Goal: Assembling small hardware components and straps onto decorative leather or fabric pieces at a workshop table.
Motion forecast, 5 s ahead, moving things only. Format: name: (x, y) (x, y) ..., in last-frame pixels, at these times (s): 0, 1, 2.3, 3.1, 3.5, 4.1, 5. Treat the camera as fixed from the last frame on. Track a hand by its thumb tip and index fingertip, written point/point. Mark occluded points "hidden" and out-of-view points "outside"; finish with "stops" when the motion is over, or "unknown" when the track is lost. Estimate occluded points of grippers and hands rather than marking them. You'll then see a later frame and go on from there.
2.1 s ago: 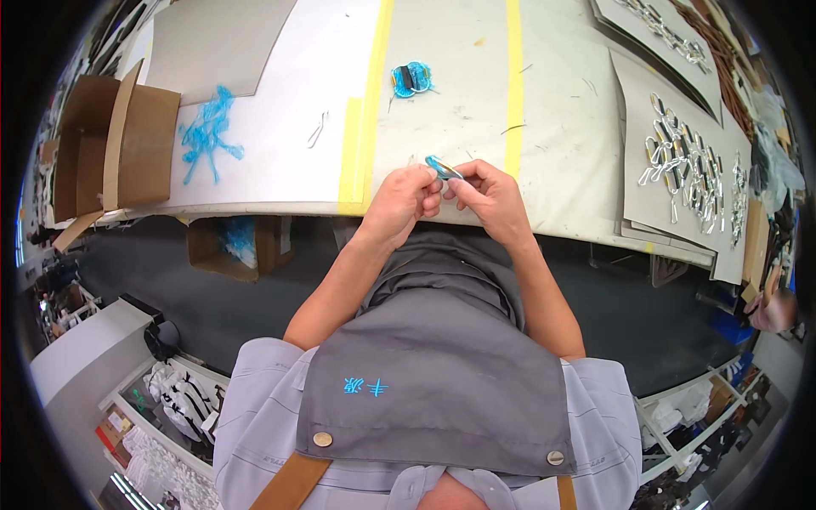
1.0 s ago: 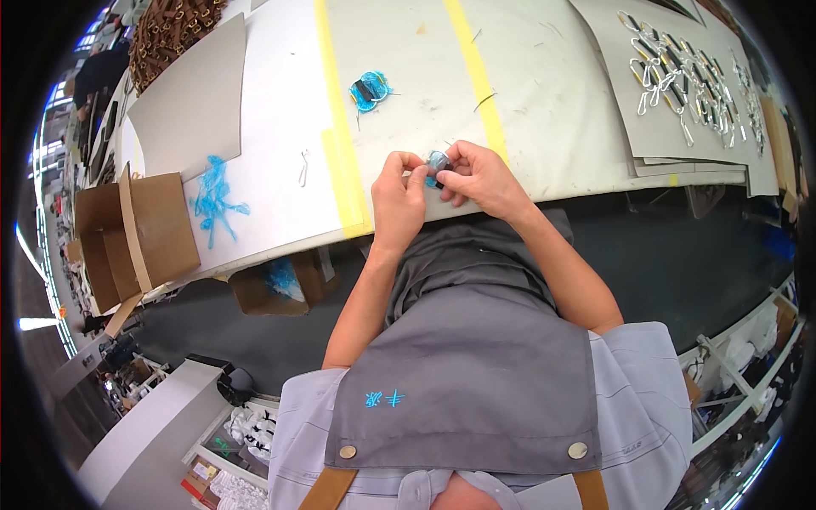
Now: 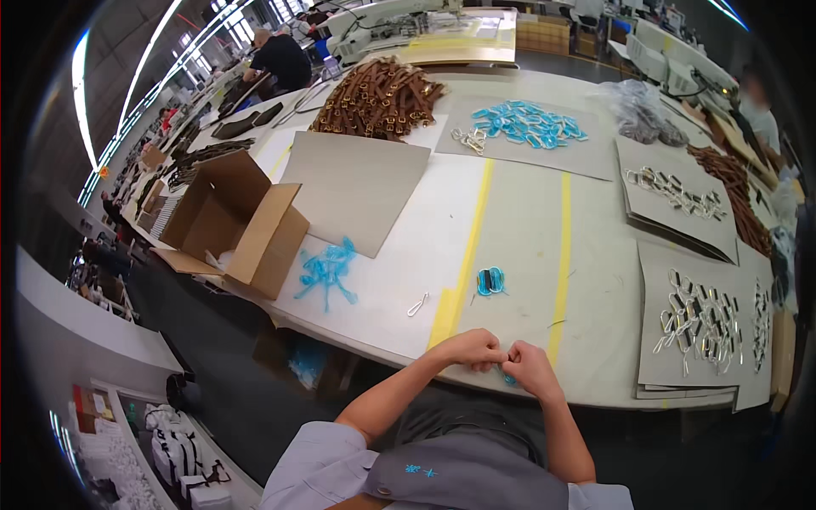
metal oval ring with black tab: (506, 362) (537, 329) (520, 329) (515, 335) (510, 336) (508, 335) (517, 333)
blue protective film piece: (507, 377) (329, 255) hidden hidden hidden hidden hidden
silver snap hook: (418, 305) (418, 305) (418, 305) (426, 291) (495, 336) (506, 341) (509, 336)
left hand: (505, 355)/(490, 361) (335, 262)/(334, 251) (498, 329)/(498, 325) (430, 296)/(427, 292) (489, 333)/(497, 337) (502, 339)/(501, 340) (484, 320)/(490, 312)
right hand: (505, 365)/(513, 363) (553, 325)/(539, 324) (531, 330)/(526, 334) (524, 335)/(519, 339) (522, 336)/(517, 339) (516, 339)/(514, 342) (521, 335)/(521, 340)

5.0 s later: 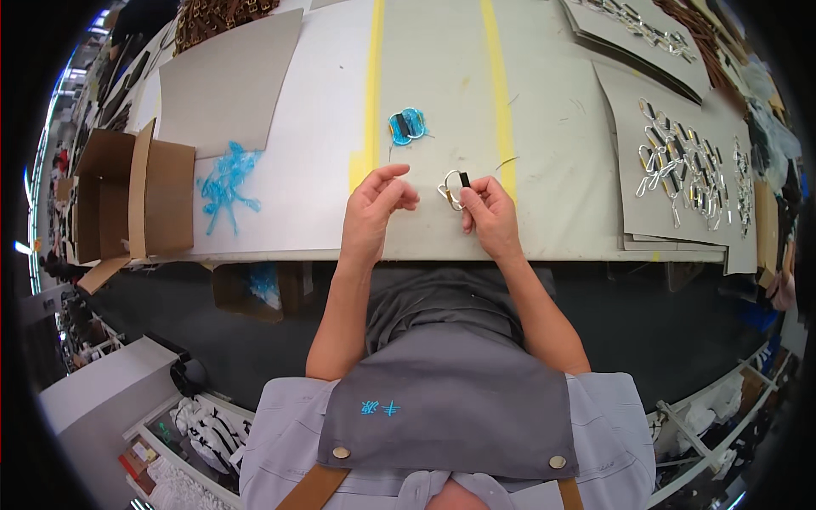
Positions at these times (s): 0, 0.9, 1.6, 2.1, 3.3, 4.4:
metal oval ring with black tab: (458, 189) (454, 192) (438, 196) (459, 191) (668, 138) hidden
silver snap hook: (447, 196) (453, 203) (439, 211) (457, 199) hidden hidden
blue-wrapped ring with black tab: (413, 124) (413, 124) (413, 124) (413, 124) (326, 101) (321, 102)
left hand: (408, 184)/(415, 171) (444, 197)/(448, 194) (430, 201)/(436, 201) (452, 194)/(458, 195) (384, 144)/(370, 122) (196, 225)/(178, 223)
right hand: (464, 191)/(466, 196) (463, 195)/(465, 200) (450, 202)/(449, 204) (467, 197)/(468, 202) (660, 143)/(664, 129) (434, 141)/(426, 128)

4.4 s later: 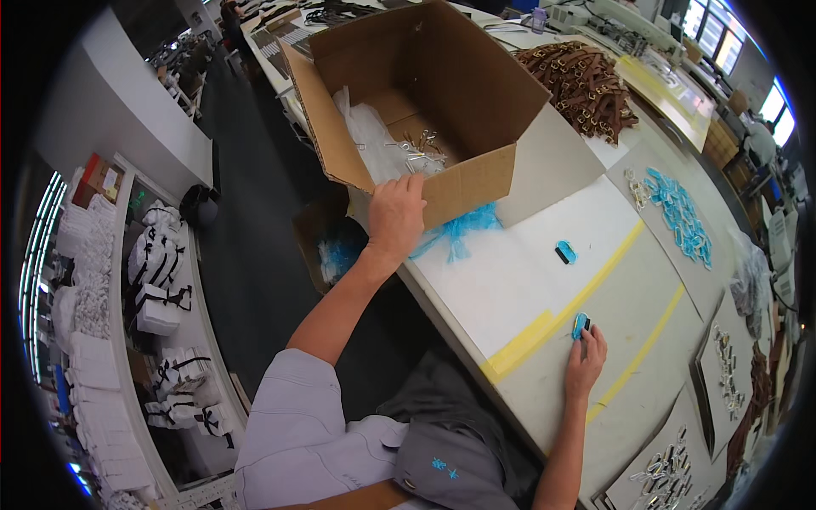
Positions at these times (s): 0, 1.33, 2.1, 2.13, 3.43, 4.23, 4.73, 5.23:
open cardboard box: (414, 115) (377, 130) (380, 137) (381, 137) (402, 119) stops
silver snap hook: hidden hidden hidden hidden (567, 292) (547, 295) (546, 297) (562, 315)
silver snap hook: hidden hidden hidden hidden hidden hidden (545, 293) (560, 312)
left hand: (419, 201)/(415, 184) (400, 161)/(394, 159) (424, 152)/(422, 148) (425, 152)/(423, 148) (559, 290)/(553, 295) (548, 285)/(543, 290) (541, 282)/(542, 285) (558, 300)/(562, 303)
right hand: (579, 344)/(584, 332) (581, 350)/(584, 342) (584, 352)/(584, 345) (584, 352)/(584, 346) (587, 338)/(587, 331) (587, 340)/(586, 333) (588, 340)/(587, 332) (572, 322)/(572, 316)

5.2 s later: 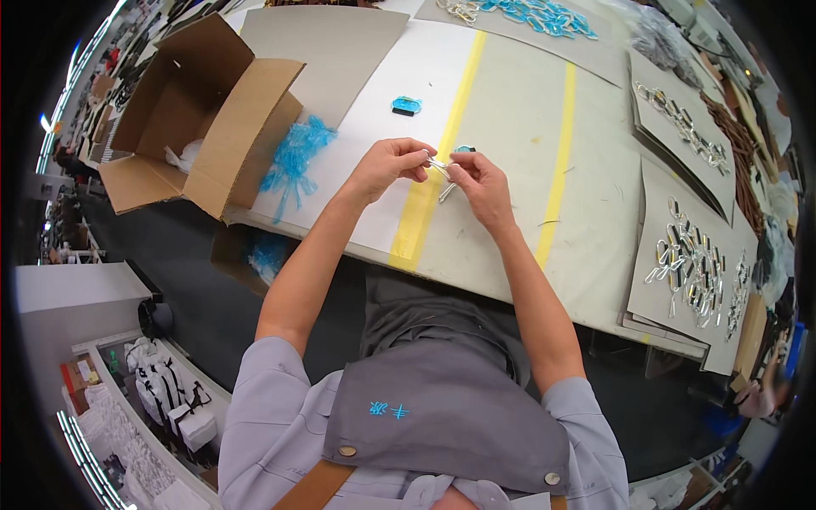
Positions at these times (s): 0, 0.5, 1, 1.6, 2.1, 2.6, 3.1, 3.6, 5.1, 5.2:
blue-wrapped ring with black tab: (464, 152) (464, 152) (464, 152) (464, 152) (464, 152) (464, 152) (464, 152) (461, 158) (493, 215) (494, 219)
open cardboard box: (204, 121) (204, 121) (204, 121) (192, 111) (191, 109) (201, 106) (187, 113) stops
silver snap hook: (447, 193) (447, 193) (447, 193) (447, 193) (447, 193) (447, 193) (447, 193) (450, 180) (457, 178) (457, 178)
silver snap hook: (436, 166) (462, 182) (462, 182) (462, 182) (462, 182) (462, 182) (462, 182) (459, 184) (440, 196) (440, 196)
silver snap hook: (439, 164) (455, 166) (488, 170) (490, 169) (124, 72) hidden hidden hidden hidden hidden
left hand: (425, 154)/(434, 155) (434, 155)/(439, 156) (257, 126)/(237, 105) (230, 132)/(206, 133) (234, 132)/(210, 129) (237, 114)/(214, 112) (336, 162)/(332, 144) (452, 200)/(454, 191) (488, 209)/(487, 200) (482, 211)/(481, 203)
right hand: (458, 165)/(456, 160) (472, 170)/(469, 171) (505, 172)/(499, 170) (507, 173)/(501, 170) (427, 140)/(423, 131) (523, 187)/(520, 182) (510, 187)/(506, 183) (467, 160)/(482, 155) (508, 219)/(503, 208) (506, 223)/(500, 210)

